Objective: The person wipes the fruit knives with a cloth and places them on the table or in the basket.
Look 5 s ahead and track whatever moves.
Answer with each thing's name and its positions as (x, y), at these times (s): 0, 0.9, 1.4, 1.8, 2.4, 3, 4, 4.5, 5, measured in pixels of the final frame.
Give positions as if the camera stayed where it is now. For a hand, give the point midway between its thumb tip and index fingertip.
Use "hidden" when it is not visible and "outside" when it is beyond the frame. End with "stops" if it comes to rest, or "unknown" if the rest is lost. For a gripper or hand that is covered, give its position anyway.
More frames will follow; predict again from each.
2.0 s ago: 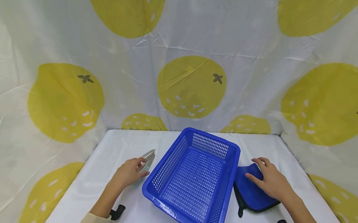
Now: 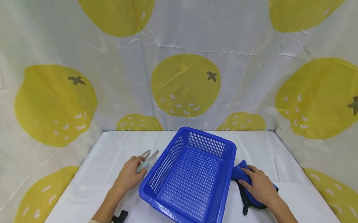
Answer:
light blue-handled fruit knife: (145, 163) (150, 155) (159, 152) (172, 151) (176, 158) (177, 155) (180, 155) (184, 158) (183, 157)
blue cloth with black trim: (250, 183) (251, 175) (243, 167) (227, 158) (212, 158) (209, 159) (204, 162) (205, 160) (215, 154)
left hand: (141, 165) (148, 157) (158, 153) (170, 152) (173, 160) (174, 158) (177, 159) (182, 160) (180, 161)
right hand: (237, 176) (242, 167) (235, 161) (219, 151) (204, 152) (201, 157) (196, 162) (197, 160) (209, 152)

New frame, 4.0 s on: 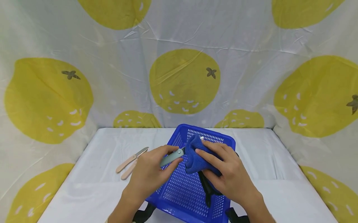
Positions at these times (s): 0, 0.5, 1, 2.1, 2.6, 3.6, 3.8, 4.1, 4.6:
blue cloth with black trim: (204, 161) (205, 159) (215, 153) (205, 162) (203, 163) (217, 156) (211, 162) (205, 164) (210, 157)
left hand: (176, 156) (181, 158) (179, 159) (179, 158) (182, 158) (178, 154) (181, 155) stops
right hand: (195, 160) (196, 158) (209, 150) (196, 162) (194, 161) (208, 153) (201, 160) (195, 163) (201, 155)

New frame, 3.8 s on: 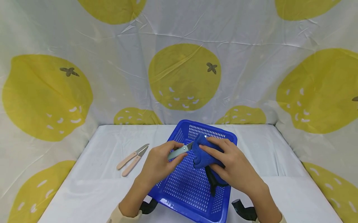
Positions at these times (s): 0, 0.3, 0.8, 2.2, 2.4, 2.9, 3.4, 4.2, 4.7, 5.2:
blue cloth with black trim: (211, 159) (205, 161) (210, 154) (206, 159) (206, 158) (214, 152) (221, 147) (221, 148) (214, 152) (210, 155)
right hand: (201, 157) (195, 160) (201, 152) (196, 160) (197, 158) (205, 150) (215, 144) (215, 145) (205, 150) (201, 154)

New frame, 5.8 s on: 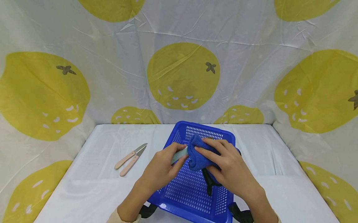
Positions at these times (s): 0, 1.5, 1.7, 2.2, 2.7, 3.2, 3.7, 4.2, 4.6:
blue cloth with black trim: (205, 158) (220, 148) (216, 150) (206, 156) (204, 158) (210, 153) (221, 147) (211, 153) (202, 158)
right hand: (197, 158) (213, 145) (210, 147) (198, 155) (195, 158) (202, 151) (215, 144) (204, 152) (193, 157)

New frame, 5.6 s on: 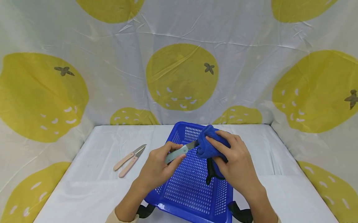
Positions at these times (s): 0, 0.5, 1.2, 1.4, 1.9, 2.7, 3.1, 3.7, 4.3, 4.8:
light blue-handled fruit knife: (183, 150) (183, 149) (180, 153) (182, 153) (183, 151) (181, 149) (180, 149) (198, 177) stops
blue cloth with black trim: (214, 150) (211, 152) (201, 159) (203, 159) (212, 153) (224, 147) (229, 145) (231, 145) (231, 146) (234, 145)
left hand: (179, 154) (178, 152) (180, 154) (181, 155) (180, 154) (177, 152) (177, 151) (172, 148) (154, 150) (128, 148)
right hand: (207, 147) (204, 151) (191, 158) (194, 157) (204, 150) (218, 144) (223, 142) (225, 141) (224, 142) (227, 141)

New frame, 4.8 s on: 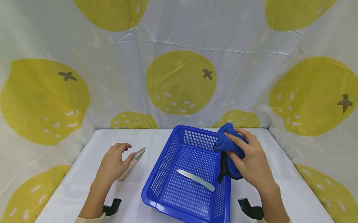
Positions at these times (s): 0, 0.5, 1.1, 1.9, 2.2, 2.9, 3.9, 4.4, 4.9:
blue cloth with black trim: (230, 147) (232, 147) (231, 146) (232, 148) (231, 150) (225, 150) (209, 154) (199, 154) (198, 152)
pale pink-handled fruit knife: (134, 155) (134, 155) (130, 161) (131, 154) (138, 149) (149, 150) (173, 148) (177, 150) (177, 146)
left hand: (128, 151) (122, 158) (123, 164) (122, 154) (130, 145) (146, 146) (169, 148) (177, 148) (176, 147)
right hand: (224, 144) (226, 143) (225, 142) (226, 143) (225, 145) (218, 146) (202, 151) (191, 151) (189, 149)

